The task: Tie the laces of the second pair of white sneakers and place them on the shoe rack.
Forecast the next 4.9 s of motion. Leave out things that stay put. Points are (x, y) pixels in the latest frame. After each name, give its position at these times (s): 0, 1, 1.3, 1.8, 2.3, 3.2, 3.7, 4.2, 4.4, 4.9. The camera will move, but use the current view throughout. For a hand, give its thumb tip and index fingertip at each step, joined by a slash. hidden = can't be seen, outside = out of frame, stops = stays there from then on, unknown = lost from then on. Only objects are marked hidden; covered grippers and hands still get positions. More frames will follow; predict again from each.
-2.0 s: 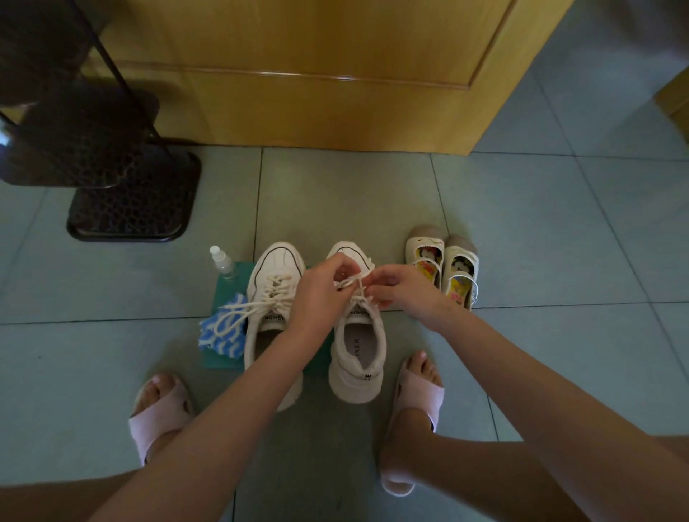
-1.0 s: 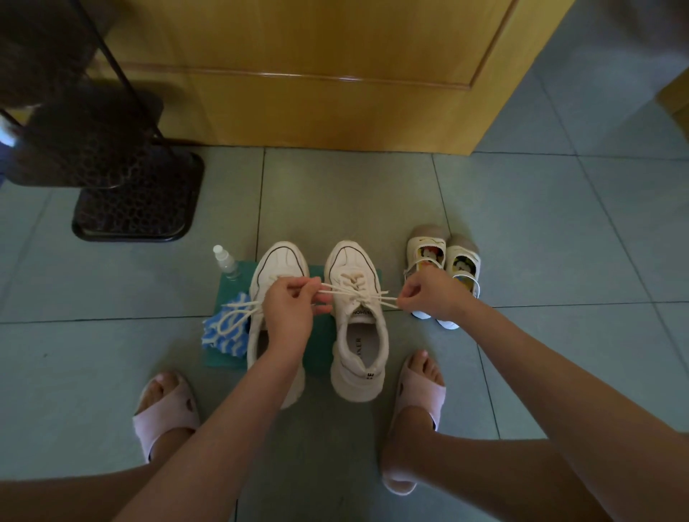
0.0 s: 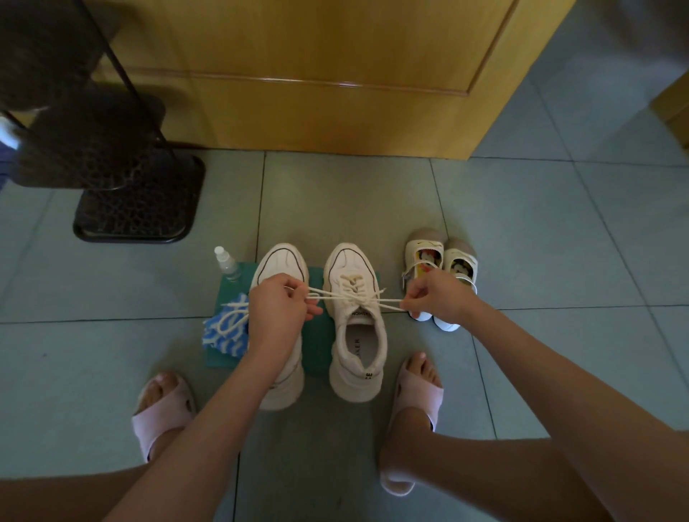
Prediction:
white sneaker: (278, 321) (278, 321) (278, 321) (276, 322) (273, 322) (276, 325) (261, 277) (30, 159) outside outside
white sneaker: (355, 321) (355, 321) (355, 321) (352, 321) (334, 326) (338, 329) (343, 286) (109, 158) (3, 121) outside
left hand: (300, 281)/(306, 284) (308, 281)/(312, 280) (319, 277)/(322, 276) (311, 370)/(255, 328) (296, 380)/(227, 331) (299, 367)/(269, 328) (284, 347)/(243, 286) outside outside outside
right hand: (402, 304)/(410, 311) (381, 278)/(383, 284) (380, 275)/(381, 287) (350, 349)/(362, 313) (318, 363)/(341, 324) (320, 384)/(340, 335) (313, 355)/(352, 296) outside/(111, 138) outside outside

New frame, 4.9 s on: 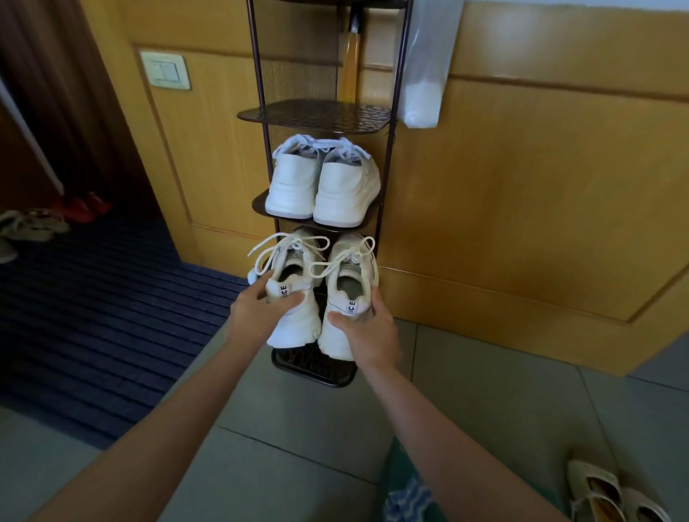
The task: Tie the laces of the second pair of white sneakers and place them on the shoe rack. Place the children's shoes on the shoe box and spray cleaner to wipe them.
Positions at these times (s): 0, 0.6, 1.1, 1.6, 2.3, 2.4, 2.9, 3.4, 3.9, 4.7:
white sneaker: (294, 285) (295, 268) (295, 266) (298, 256) stops
white sneaker: (349, 293) (341, 274) (339, 270) (337, 260) (344, 257) stops
child's shoe with cartoon insole: (595, 495) (595, 495) (595, 495) (595, 495) (595, 495) (595, 495) (595, 495) (595, 512) (587, 511) (586, 512)
child's shoe with cartoon insole: (646, 509) (646, 509) (646, 509) (646, 509) (646, 509) (646, 509) (646, 509) outside outside outside
left hand: (303, 294)/(281, 279) (305, 264)/(282, 252) (307, 291)/(277, 255) (306, 274)/(281, 241) (347, 308)/(343, 291) (380, 332)/(381, 318) (552, 404)/(554, 395) outside/(600, 521) outside outside
right hand: (327, 311)/(368, 279) (322, 277)/(359, 252) (319, 301)/(359, 257) (319, 280)/(358, 241) (372, 298)/(393, 274) (406, 320)/(420, 296) (627, 419)/(624, 408) outside outside outside

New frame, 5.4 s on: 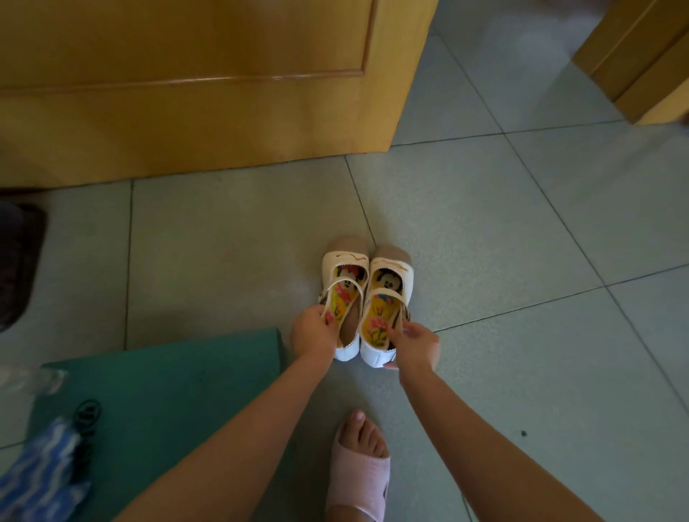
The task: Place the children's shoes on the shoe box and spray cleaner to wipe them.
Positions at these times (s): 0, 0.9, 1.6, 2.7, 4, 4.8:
child's shoe with cartoon insole: (343, 298) (129, 320) (123, 477) (141, 459) stops
child's shoe with cartoon insole: (386, 306) (226, 306) (216, 442) (235, 428) stops
blue and white striped cloth: (41, 474) (41, 474) (41, 474) (41, 474) outside (42, 393)
small clear spray bottle: (32, 380) (32, 380) (32, 380) (32, 380) (83, 310) (137, 315)
left hand: (334, 313)/(335, 319) (128, 380)/(133, 374) outside outside outside (36, 390)/(44, 376)
right hand: (388, 334)/(396, 323) (239, 365)/(249, 345) (222, 502)/(228, 481) (136, 413)/(154, 378) (66, 282)/(36, 294) (100, 291)/(142, 328)

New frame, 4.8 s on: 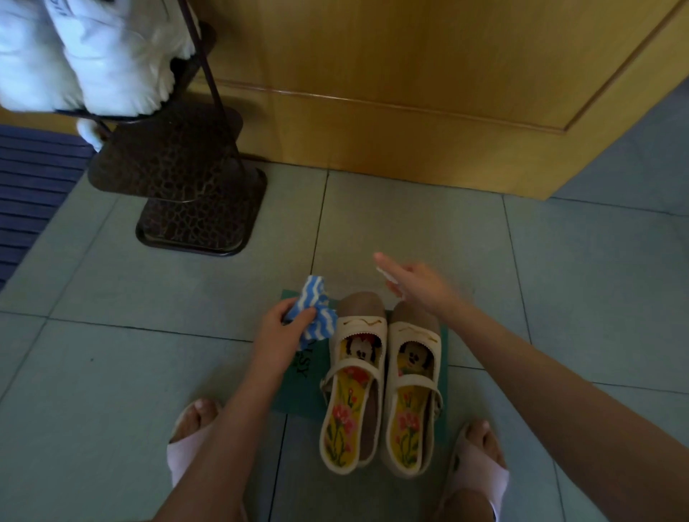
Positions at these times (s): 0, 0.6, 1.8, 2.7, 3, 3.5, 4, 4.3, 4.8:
blue and white striped cloth: (312, 310) (304, 314) (304, 318) (309, 319) (322, 315) (324, 316) (328, 319) (328, 319) (313, 315)
small clear spray bottle: (390, 278) (374, 285) (389, 288) (411, 295) (441, 297) (435, 304) (459, 323) (460, 323) (437, 288)
left hand: (312, 306)/(309, 299) (303, 310)/(300, 305) (304, 314)/(301, 309) (308, 314)/(303, 306) (320, 311)/(319, 305) (324, 312)/(320, 305) (326, 314)/(323, 308) (325, 314)/(322, 308) (311, 309)/(308, 302)
right hand: (377, 253)/(384, 288) (355, 280)/(379, 299) (374, 280)/(396, 301) (389, 286)/(409, 311) (425, 288)/(444, 310) (420, 294)/(439, 319) (449, 312)/(463, 337) (446, 311)/(462, 340) (421, 290)/(420, 297)

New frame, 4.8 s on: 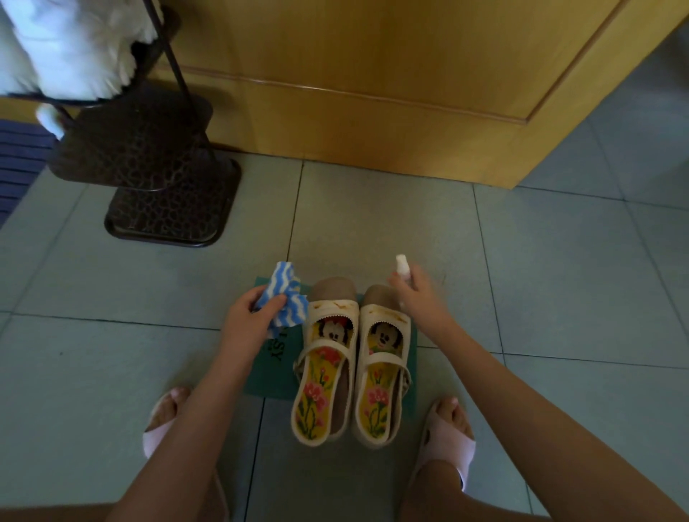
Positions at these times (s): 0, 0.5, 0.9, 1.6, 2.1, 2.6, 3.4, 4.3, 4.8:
child's shoe with cartoon insole: (325, 361) (325, 361) (325, 361) (325, 361) (327, 366) (324, 364) (318, 364) stops
blue and white striped cloth: (283, 297) (223, 283) (226, 281) (352, 297) (327, 285) (310, 304) (342, 302) (325, 271) (302, 309)
small clear spray bottle: (404, 270) (278, 296) (275, 303) stops
left hand: (282, 293)/(280, 286) (219, 281)/(223, 278) (221, 277)/(225, 275) (323, 294)/(326, 290) (343, 343)/(310, 331) (326, 337)/(309, 324) (306, 343)/(302, 328) (296, 347)/(296, 334) (297, 345)/(300, 339)
right hand: (389, 273)/(389, 279) (268, 301)/(265, 290) (268, 316)/(265, 284) (345, 279)/(345, 268) (333, 275)/(319, 253) (328, 323)/(303, 314) (351, 323)/(336, 306) (340, 293)/(323, 269) (318, 327)/(295, 318)

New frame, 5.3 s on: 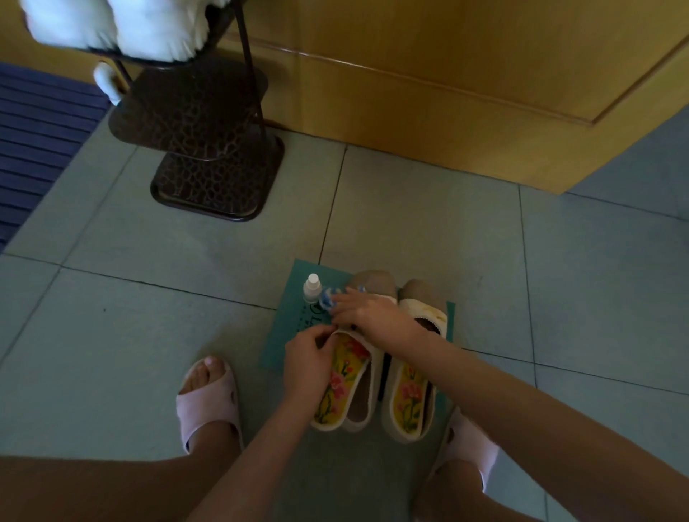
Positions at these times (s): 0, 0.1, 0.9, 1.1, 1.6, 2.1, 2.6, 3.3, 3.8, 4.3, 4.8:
child's shoe with cartoon insole: (354, 353) (354, 353) (351, 354) (350, 354) (334, 350) (341, 350) (342, 351) (340, 355) (330, 385) (337, 357) (352, 358)
blue and white striped cloth: (336, 298) (336, 287) (386, 282) (386, 299) (377, 276) (366, 341) (352, 406) (375, 401) (333, 327) (288, 334) (338, 317)
left hand: (336, 328)/(337, 323) (338, 328)/(339, 322) (338, 331)/(339, 322) (335, 333)/(338, 324) (309, 334)/(320, 327) (318, 335)/(322, 326) (315, 336)/(322, 328) (331, 332)/(327, 323) (335, 309)/(342, 310) (285, 326)/(282, 325) (332, 319)/(335, 304)
right hand: (356, 330)/(347, 333) (362, 316)/(348, 311) (394, 311)/(379, 282) (393, 330)/(377, 297) (375, 306)/(372, 275) (358, 375)/(351, 335) (339, 452)/(330, 399) (382, 409)/(384, 373) (332, 339)/(334, 301) (313, 326)/(368, 293) (351, 334)/(375, 298)

